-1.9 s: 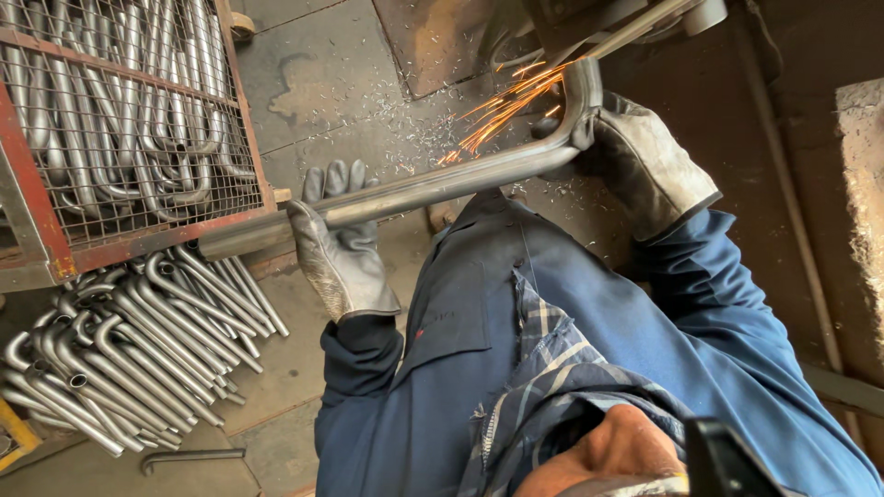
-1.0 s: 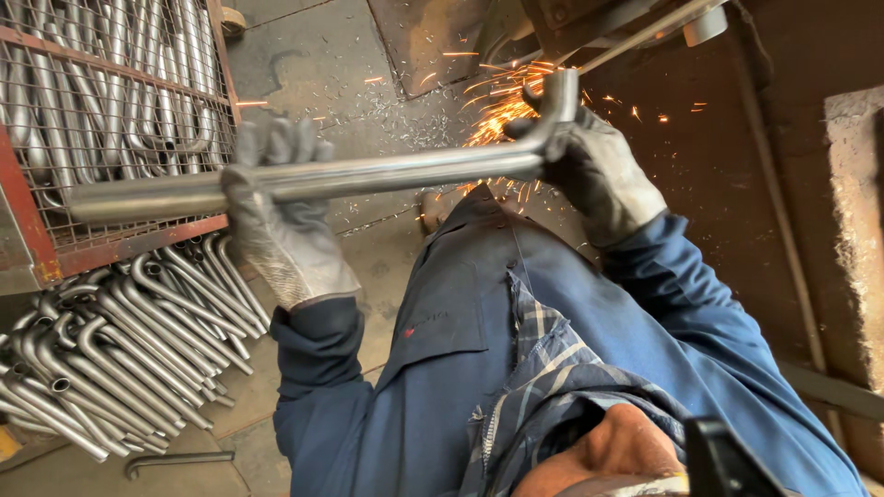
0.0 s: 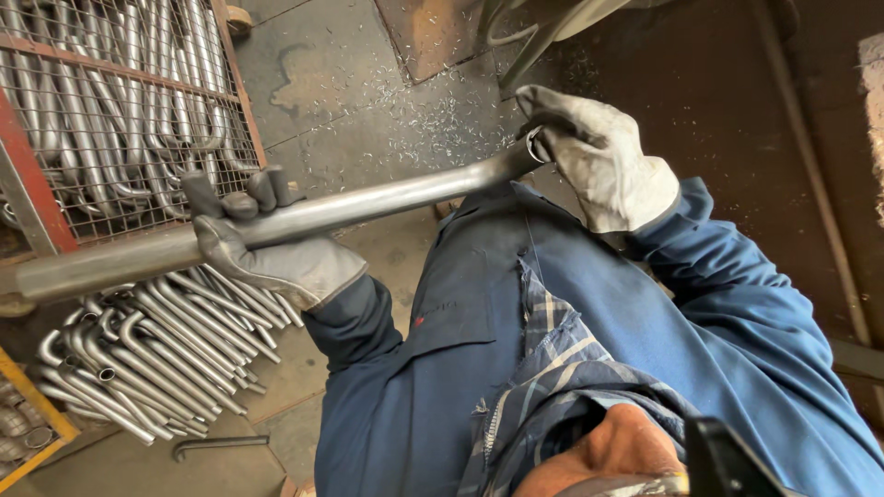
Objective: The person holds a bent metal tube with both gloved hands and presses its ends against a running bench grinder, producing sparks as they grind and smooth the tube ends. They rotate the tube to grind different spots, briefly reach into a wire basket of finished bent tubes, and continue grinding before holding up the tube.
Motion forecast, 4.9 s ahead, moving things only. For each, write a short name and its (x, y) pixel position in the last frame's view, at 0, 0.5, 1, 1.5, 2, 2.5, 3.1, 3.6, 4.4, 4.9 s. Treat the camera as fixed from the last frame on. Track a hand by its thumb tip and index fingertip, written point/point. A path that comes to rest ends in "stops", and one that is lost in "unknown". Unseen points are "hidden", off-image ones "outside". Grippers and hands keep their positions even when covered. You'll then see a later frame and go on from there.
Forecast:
bent metal tube: (325, 214) (321, 210) (329, 184) (426, 173) (551, 158) (590, 115) (602, 131) (582, 132) (513, 148) (520, 149)
left hand: (186, 230)/(177, 189) (209, 214)/(200, 169) (222, 181)/(219, 143) (336, 117)/(359, 109) (549, 157)/(542, 142) (571, 92)/(574, 88) (558, 98)/(563, 96) (563, 97)/(561, 97) (484, 158)/(490, 161) (450, 150)/(454, 145)
right hand: (546, 130)/(532, 98) (545, 160)/(518, 131) (582, 100)/(569, 46) (528, 210)/(484, 155) (561, 128)/(546, 114) (565, 99)/(580, 84) (555, 105)/(590, 98) (554, 120)/(588, 104) (493, 196)/(496, 169) (507, 200)/(509, 178)

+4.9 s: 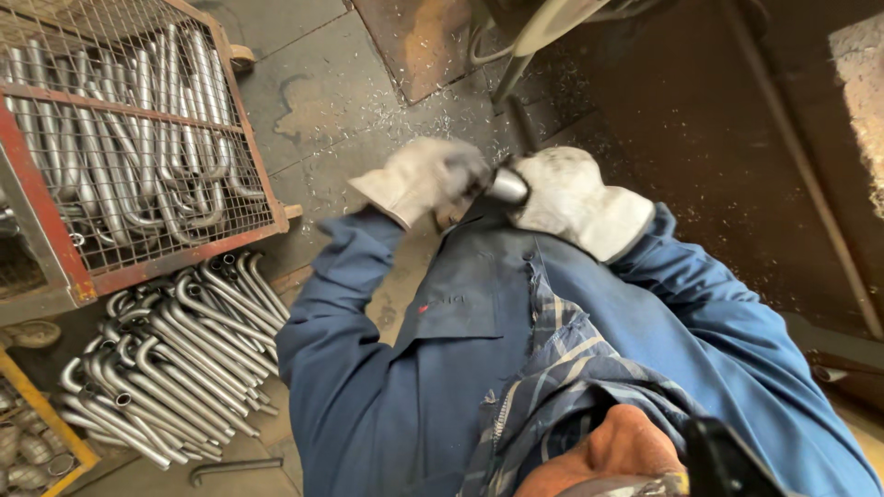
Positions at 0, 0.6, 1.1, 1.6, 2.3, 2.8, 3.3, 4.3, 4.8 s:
bent metal tube: (525, 159) (476, 208) (453, 195) (434, 198) (429, 207) (350, 91) (399, 55) (423, 220) (416, 217)
left hand: (457, 164)/(461, 158) (350, 225)/(373, 192) (316, 232)/(331, 200) (282, 234)/(301, 204) (282, 238)/(302, 207) (26, 45)/(75, 6) unknown
right hand: (515, 209)/(515, 187) (571, 125)/(545, 123) (519, 303)/(497, 328) (529, 333)/(506, 356) (528, 338)/(497, 356) (521, 345)/(485, 357) (519, 355)/(477, 365) (532, 342)/(483, 346) (523, 317)/(472, 314)

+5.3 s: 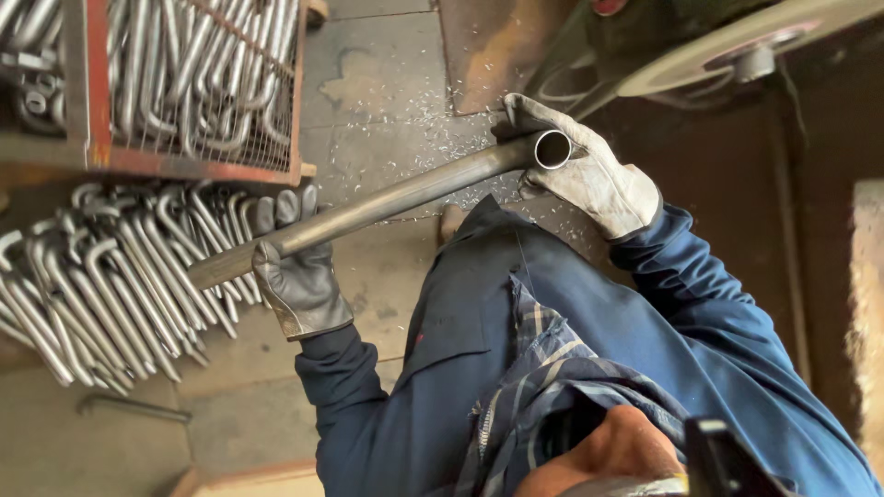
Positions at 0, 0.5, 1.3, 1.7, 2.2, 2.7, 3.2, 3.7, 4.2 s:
bent metal tube: (394, 199) (383, 258) (292, 364) (220, 372) (39, 351) outside (158, 385) stops
left hand: (264, 251)/(266, 206) (300, 345)/(295, 306) (257, 391)/(253, 407) (187, 412)/(188, 431) outside/(21, 406) outside outside outside outside
right hand: (539, 145)/(514, 100) (473, 164)/(433, 110) (338, 109)/(309, 46) (184, 89)/outside (236, 76)/outside (225, 91)/(170, 8) (205, 105)/(159, 43) outside outside

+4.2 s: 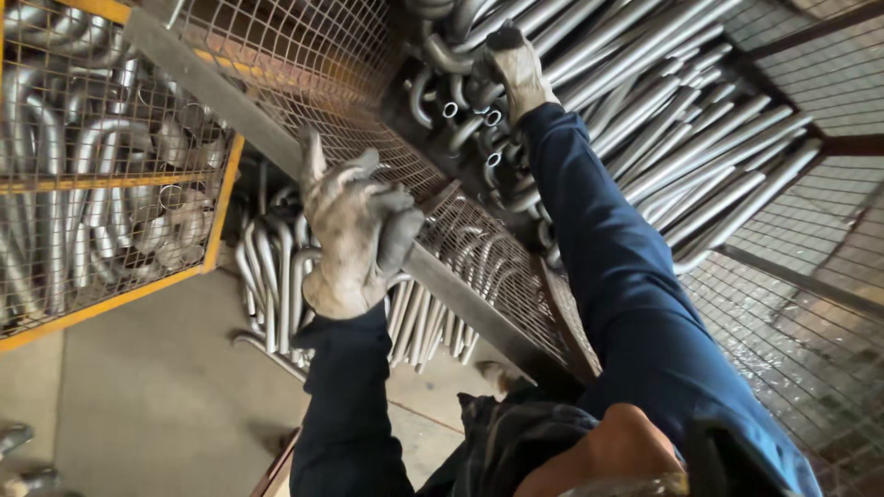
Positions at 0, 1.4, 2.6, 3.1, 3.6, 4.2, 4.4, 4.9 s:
bent metal tube: hidden (648, 110) outside outside outside outside outside outside
left hand: (427, 219)/(405, 208) (391, 115)/(376, 126) outside outside outside outside outside outside
right hand: (456, 116)/(467, 103) (626, 150)/(633, 122) outside outside outside outside outside outside

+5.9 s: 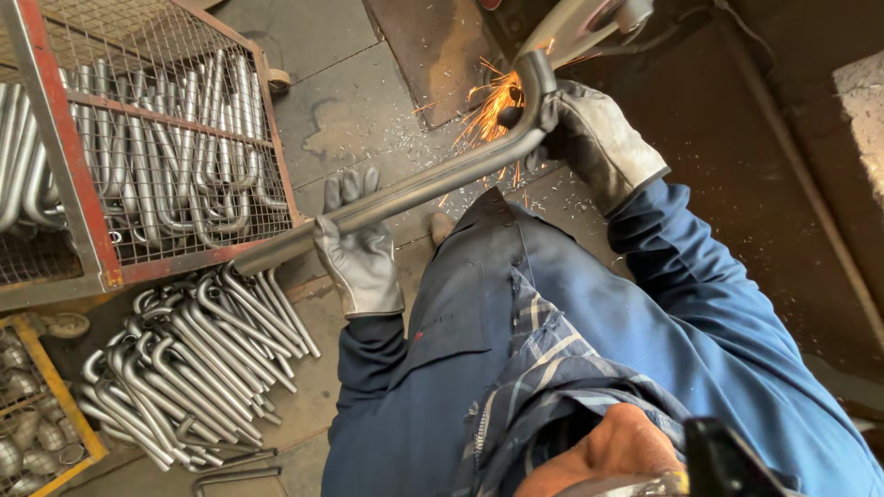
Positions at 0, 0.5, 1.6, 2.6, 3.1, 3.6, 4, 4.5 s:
bent metal tube: (412, 191) (413, 188) (399, 198) (407, 203) (401, 200) (381, 192) (365, 132) (372, 143)
left hand: (321, 220)/(333, 185) (317, 214)/(333, 180) (304, 217)/(321, 178) (316, 226)/(329, 184) (301, 219)/(320, 175) (282, 201)/(302, 153) (278, 109)/(308, 81) (270, 124)/(309, 100)
right hand: (540, 91)/(524, 97) (533, 107)/(528, 103) (538, 105)/(523, 106) (554, 110)/(529, 117) (555, 111)/(532, 111) (555, 115)/(524, 110) (568, 119)/(545, 101) (571, 105)/(541, 114)

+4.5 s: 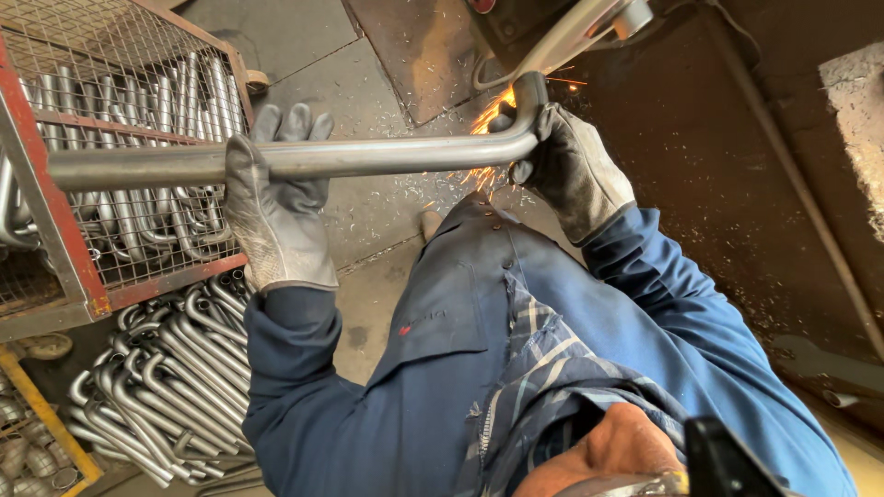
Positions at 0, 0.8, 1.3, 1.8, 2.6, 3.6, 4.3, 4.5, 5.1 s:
bent metal tube: (338, 157) (398, 186) (419, 180) (419, 189) (530, 152) (518, 145) (662, 129) (658, 121) (661, 100)
left hand: (228, 147)/(271, 116) (290, 201)/(312, 172) (328, 203)/(351, 181) (333, 215)/(357, 194) (540, 82)/(544, 91) (531, 121)/(524, 93) (484, 91)/(532, 81) (485, 95)/(526, 82) (485, 94)/(522, 68)
right hand: (538, 108)/(508, 117) (541, 97)/(519, 92) (535, 103)/(528, 88) (509, 121)/(482, 94) (516, 119)/(521, 86) (548, 143)/(552, 123) (774, 109)/(739, 100) (789, 89)/(755, 112) (817, 59)/(790, 91)

